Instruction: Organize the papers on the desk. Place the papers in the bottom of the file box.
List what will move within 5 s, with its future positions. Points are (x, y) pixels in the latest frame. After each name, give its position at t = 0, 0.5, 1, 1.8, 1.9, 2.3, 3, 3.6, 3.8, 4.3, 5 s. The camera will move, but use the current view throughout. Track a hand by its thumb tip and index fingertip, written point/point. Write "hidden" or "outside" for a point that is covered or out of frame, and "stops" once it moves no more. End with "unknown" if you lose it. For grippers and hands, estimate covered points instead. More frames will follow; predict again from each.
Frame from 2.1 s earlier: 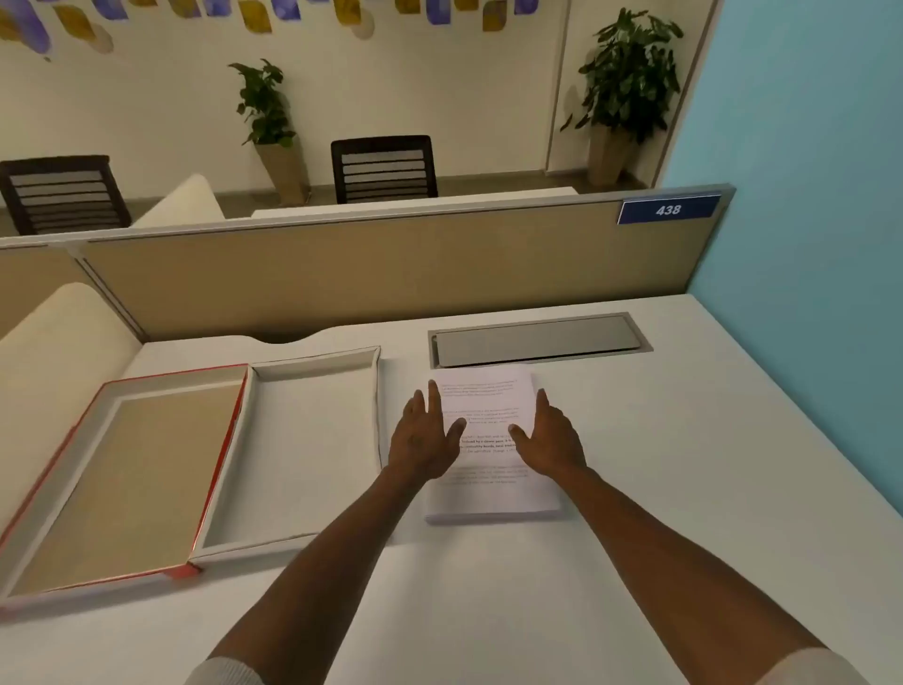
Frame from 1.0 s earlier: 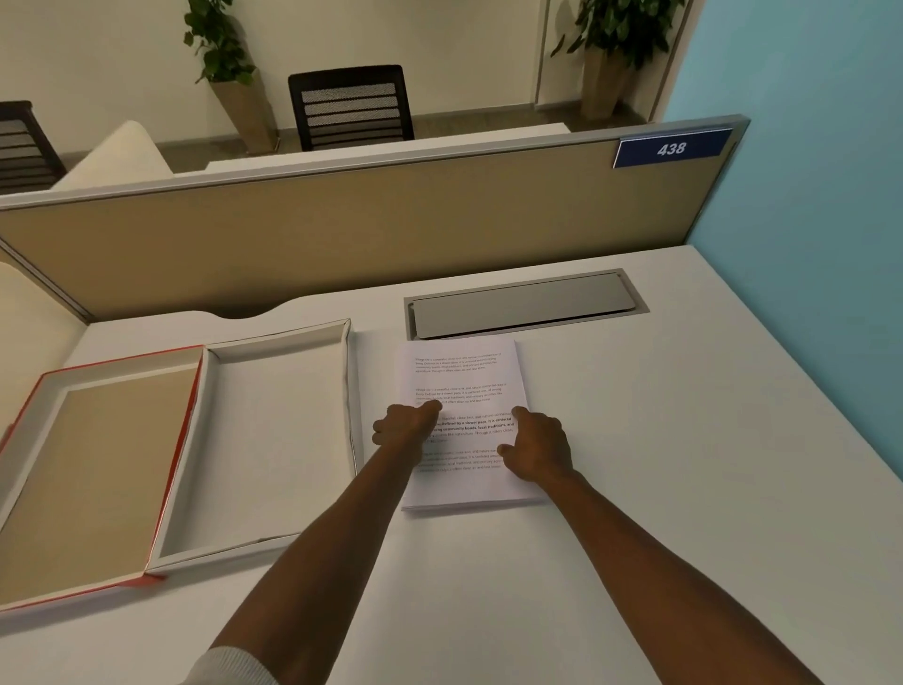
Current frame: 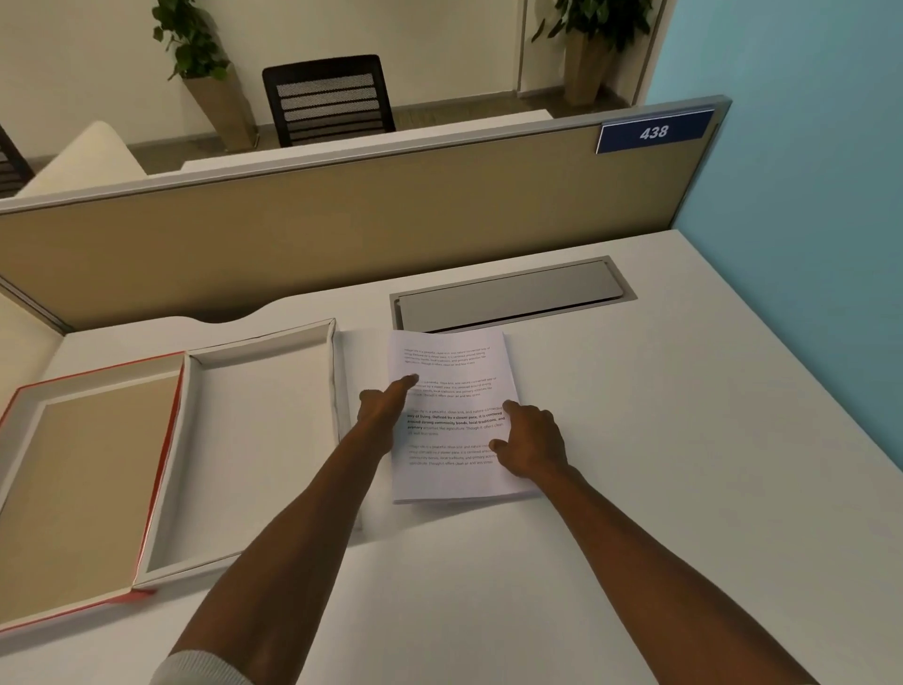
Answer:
stack of printed papers: (456, 414) (455, 413) (479, 401) (470, 374) (469, 379) (472, 386) (477, 396) (416, 395) (341, 418) (243, 451) (246, 430)
left hand: (413, 377)/(398, 392) (397, 364)/(408, 384) (423, 359)/(445, 372) (427, 376)/(399, 346) (430, 372)/(392, 341) (427, 379)/(415, 356) (417, 424)/(409, 392) (342, 399)/(328, 378) (259, 413)/(256, 399) (177, 462)/(179, 448) (196, 431)/(194, 421)
right hand: (489, 441)/(507, 404) (488, 441)/(506, 403) (513, 361)/(502, 371) (516, 377)/(530, 348) (511, 383)/(528, 353) (514, 373)/(531, 360) (528, 413)/(538, 391) (471, 395)/(476, 386) (396, 402)/(399, 397) (292, 418)/(305, 427) (285, 410)/(299, 415)

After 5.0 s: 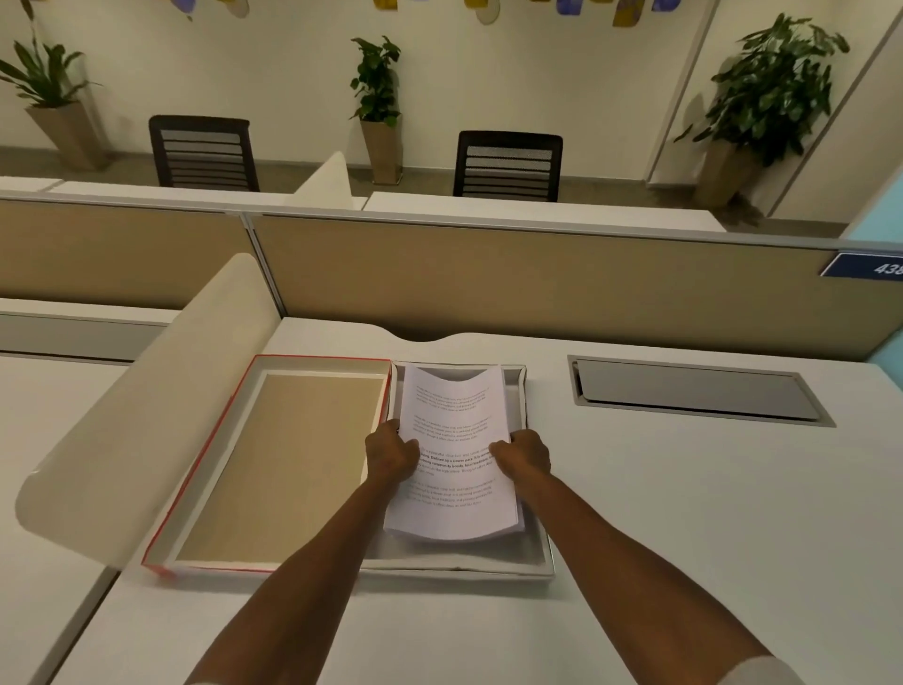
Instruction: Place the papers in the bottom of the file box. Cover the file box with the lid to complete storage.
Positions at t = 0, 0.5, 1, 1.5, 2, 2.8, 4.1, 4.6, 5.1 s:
red-edged file box lid: (282, 462) (282, 462) (282, 462) (282, 462) (282, 462) (297, 460) (344, 422) (372, 422) (399, 432)
left hand: (415, 439)/(407, 428) (432, 456)/(402, 410) (432, 461)/(410, 418) (436, 466)/(423, 439) (425, 476)/(414, 449) (209, 523)/(162, 505) (307, 485)/(247, 417) (284, 476)/(300, 468) (332, 494)/(340, 487)
right hand: (492, 442)/(499, 450) (487, 460)/(509, 438) (487, 482)/(509, 429) (474, 491)/(488, 467) (454, 500)/(468, 466) (349, 574)/(352, 525) (297, 381)/(341, 361) (357, 393)/(359, 389) (447, 398)/(460, 397)

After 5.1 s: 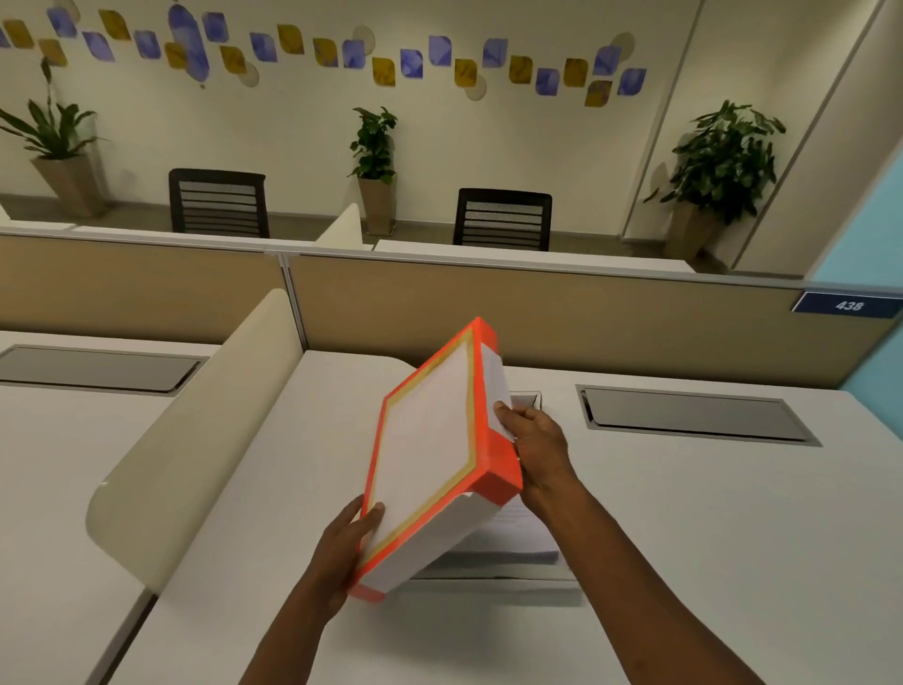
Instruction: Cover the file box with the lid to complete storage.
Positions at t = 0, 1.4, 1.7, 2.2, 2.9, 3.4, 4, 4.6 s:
red-edged file box lid: (430, 452) (488, 468) (488, 470) (487, 475) stops
left hand: (381, 505)/(382, 501) (434, 502)/(406, 476) (432, 511)/(405, 483) (421, 529)/(402, 527) (425, 541)/(402, 509) (442, 540)/(405, 494) (461, 580)/(412, 495) (477, 583)/(425, 489)
right hand: (495, 407)/(501, 409) (574, 504)/(578, 508) (574, 507)/(581, 509) (572, 525)/(579, 522) (569, 538)/(578, 527) (505, 588)/(556, 514) (504, 589)/(555, 513) (523, 583)/(561, 514)

